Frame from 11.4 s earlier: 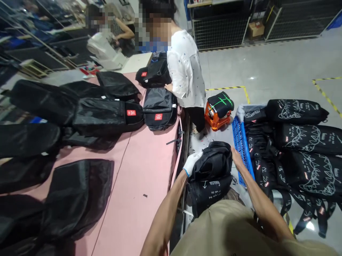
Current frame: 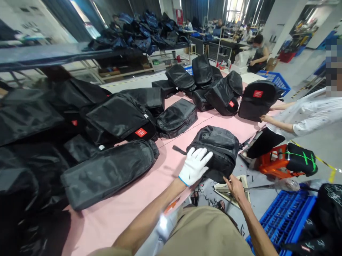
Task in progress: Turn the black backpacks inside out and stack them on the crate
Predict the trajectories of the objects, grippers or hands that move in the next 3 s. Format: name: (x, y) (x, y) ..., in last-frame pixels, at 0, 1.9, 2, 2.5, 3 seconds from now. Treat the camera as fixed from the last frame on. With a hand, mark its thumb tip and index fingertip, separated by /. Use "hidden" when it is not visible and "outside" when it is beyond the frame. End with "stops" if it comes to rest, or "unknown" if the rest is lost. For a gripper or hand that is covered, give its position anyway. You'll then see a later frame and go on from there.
black backpack with white print: (215, 151) (228, 171) (237, 175) (281, 189) (277, 190)
right hand: (225, 176)/(226, 178) (242, 174)/(239, 166) (263, 184)/(256, 178) (307, 189)/(304, 194) (285, 172)/(286, 176)

